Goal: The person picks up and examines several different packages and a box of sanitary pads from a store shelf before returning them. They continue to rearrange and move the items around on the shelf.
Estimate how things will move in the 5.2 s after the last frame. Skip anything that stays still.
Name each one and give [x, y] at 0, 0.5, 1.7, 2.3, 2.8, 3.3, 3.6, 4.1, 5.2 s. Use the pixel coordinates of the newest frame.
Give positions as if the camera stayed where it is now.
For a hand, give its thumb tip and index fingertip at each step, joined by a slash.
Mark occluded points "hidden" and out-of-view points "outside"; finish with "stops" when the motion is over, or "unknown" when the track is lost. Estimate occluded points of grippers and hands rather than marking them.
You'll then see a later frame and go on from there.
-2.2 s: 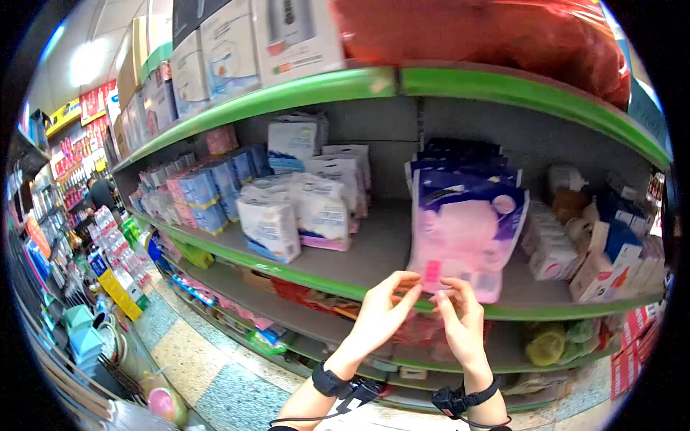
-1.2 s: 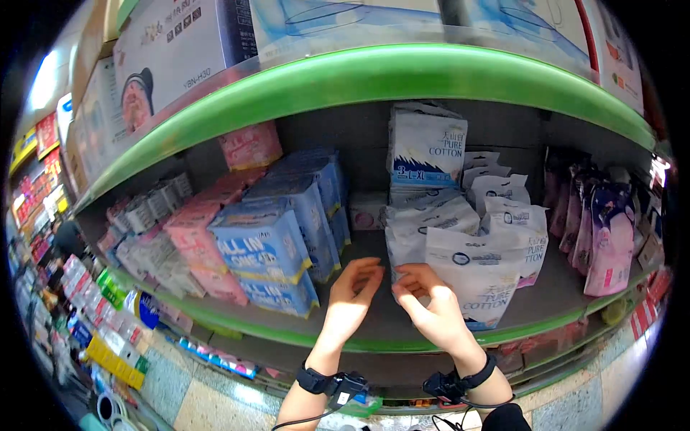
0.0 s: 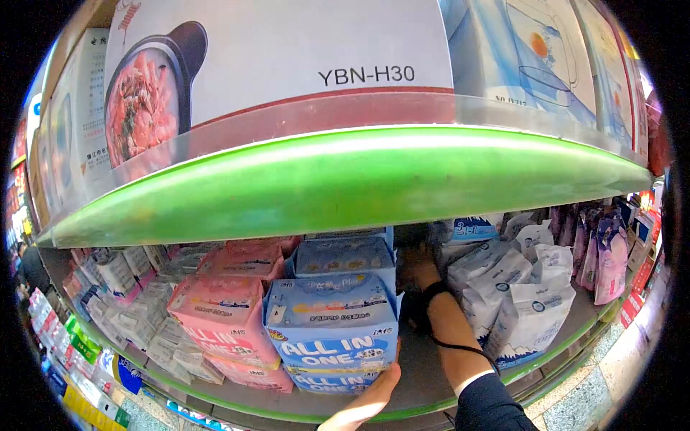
white ABC sanitary pad pack: [412, 248] [420, 285] [595, 396] [634, 307] [626, 260] [624, 264] [626, 263] [626, 263] hidden
right hand: [402, 275]/[407, 245] [401, 292]/[409, 276] unknown

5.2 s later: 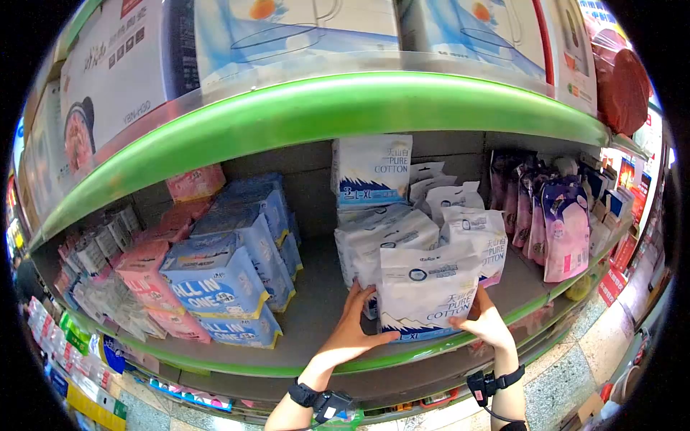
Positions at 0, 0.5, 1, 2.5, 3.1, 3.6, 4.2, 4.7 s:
row of white and blue Pure Cotton packs: [410, 275] [407, 277] [410, 273] [365, 277] [368, 276] [372, 271] stops
row of white and pink Pure Cotton packs: [466, 232] [466, 232] [466, 232] [483, 236] [484, 231] [495, 227] [508, 221] [508, 217]
left hand: [396, 336]/[368, 286] [349, 265]/[323, 231] [340, 246]/[333, 241] [361, 312]/[321, 276] [359, 314]/[324, 281] [456, 310]/[442, 268] [436, 215]/[426, 209] [398, 226]/[382, 224]
right hand: [451, 319]/[462, 278] [477, 294]/[486, 244] [466, 311]/[467, 272] [411, 260]/[401, 259] [427, 223]/[431, 215] [410, 233]/[401, 218] [428, 206]/[418, 211] [418, 192]/[403, 204]

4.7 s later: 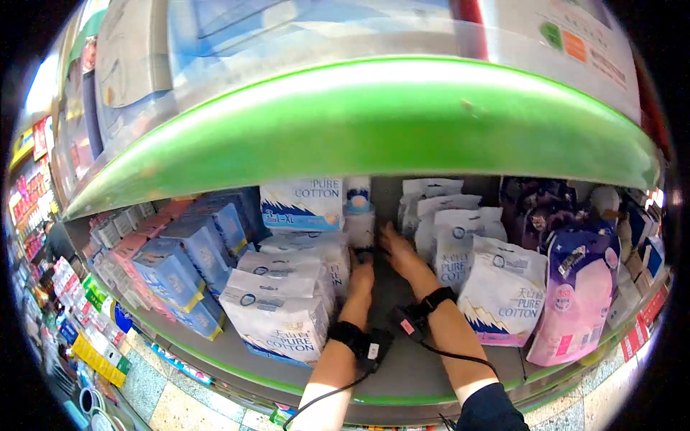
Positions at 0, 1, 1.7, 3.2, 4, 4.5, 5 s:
row of white and blue Pure Cotton packs: [286, 300] [283, 295] [261, 292] [245, 288] stops
row of white and pink Pure Cotton packs: [485, 275] [462, 280] [462, 280] [462, 280] [489, 282] [441, 277] [430, 282]
left hand: [368, 251]/[356, 246] [294, 346]/[270, 293] [268, 333]/[249, 285] [332, 318]/[321, 288] [446, 282]/[430, 272] [397, 273]/[398, 263] [400, 293]/[365, 257]
right hand: [388, 218]/[380, 227] [352, 218]/[352, 219] [329, 216]/[311, 223] [302, 237]/[324, 220] [517, 325]/[546, 303] [455, 323]/[492, 296] [492, 224]/[488, 233]

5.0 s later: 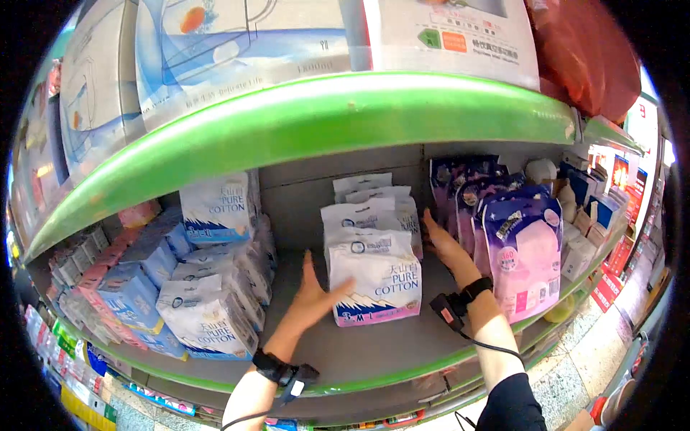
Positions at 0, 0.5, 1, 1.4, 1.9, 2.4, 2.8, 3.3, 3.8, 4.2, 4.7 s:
row of white and pink Pure Cotton packs: [374, 266] [370, 268] [326, 276] [308, 276] [287, 276] stops
left hand: [348, 279]/[310, 254] [361, 300]/[318, 262] [313, 308]/[286, 281] [335, 327]/[340, 289] [330, 314]/[337, 299] [307, 320]/[318, 292] [278, 319]/[275, 307] [272, 324]/[270, 313] [337, 374]/[332, 355] [490, 327]/[470, 291] [533, 304]/[499, 276]
right hand: [424, 207]/[424, 217] [407, 204]/[387, 209] [357, 214]/[337, 227] [351, 222]/[346, 229] [330, 228]/[316, 236] [329, 226]/[310, 235] [328, 224]/[308, 234] [329, 227]/[312, 239] [390, 236]/[391, 233] [549, 247]/[545, 230] [565, 277]/[566, 257]

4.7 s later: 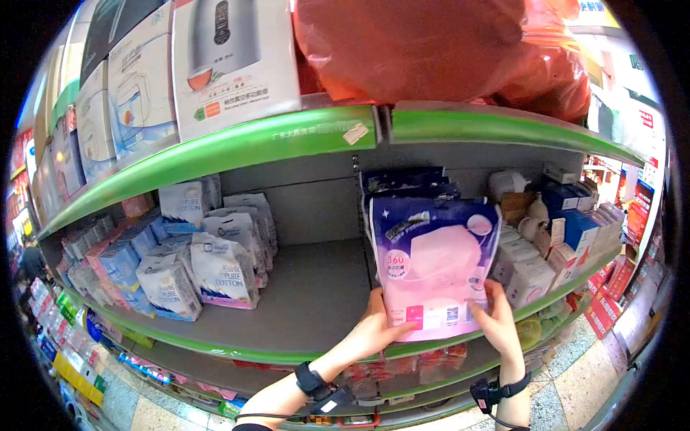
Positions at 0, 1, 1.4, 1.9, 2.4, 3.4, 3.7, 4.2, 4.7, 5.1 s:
purple and pink pad bag with pants picture: [433, 267] [310, 229] [302, 180] stops
purple and pink pad bag: [415, 192] [415, 192] [415, 192] [424, 257] [314, 245] [296, 229] [294, 192] stops
purple and pink pad bag: hidden [404, 206] [404, 206] [404, 206] [404, 206] [404, 206] [413, 234] [408, 235] [294, 248] [294, 243]
left hand: [413, 323]/[383, 287] [296, 233]/[293, 221] [337, 258]/[324, 236] [406, 283]/[388, 261] [294, 251]/[286, 238] [297, 266]/[297, 224] [350, 257]/[331, 227] [386, 272]/[373, 234] [289, 278]/[273, 238] [293, 278]/[310, 247]
right hand: [471, 303]/[480, 280] [322, 239]/[333, 221] [332, 231]/[337, 220] [451, 268]/[467, 250] [352, 259]/[363, 237] [425, 228]/[431, 223] [443, 240]/[461, 227] [434, 253]/[435, 241] [313, 260]/[332, 250] [370, 230]/[386, 214]

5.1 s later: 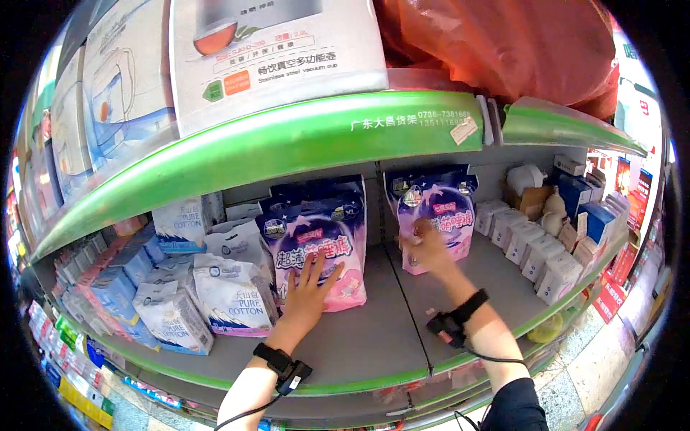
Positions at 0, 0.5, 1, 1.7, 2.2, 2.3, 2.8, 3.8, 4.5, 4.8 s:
purple and pink pad bag: [317, 259] [318, 247] [314, 251] [313, 216] [313, 216] [313, 216] [313, 216] [313, 216] hidden hidden
purple and pink pad bag: [436, 222] [431, 222] [443, 243] [317, 286] [323, 266] [321, 262] [320, 275] [333, 277] [322, 295] [313, 234]
purple and pink pad bag: [426, 172] [426, 172] [426, 172] [426, 172] [426, 172] [426, 172] [426, 172] [433, 212] [454, 271] [300, 324]
left hand: [320, 299]/[341, 263] [324, 289]/[344, 250] [326, 308]/[329, 285] [310, 332]/[313, 281] [316, 313]/[317, 262] [317, 310]/[317, 261] [322, 330]/[323, 273] [376, 327]/[368, 280] [387, 385]/[348, 311] [298, 365]/[272, 309]
right hand: [403, 238]/[417, 219] [448, 240]/[453, 223] [475, 256]/[473, 252] [350, 316]/[357, 293] [351, 309]/[368, 295] [350, 306]/[367, 293] [368, 319]/[379, 300] [450, 211]/[452, 210] [512, 241]/[501, 238] [366, 310]/[370, 290]

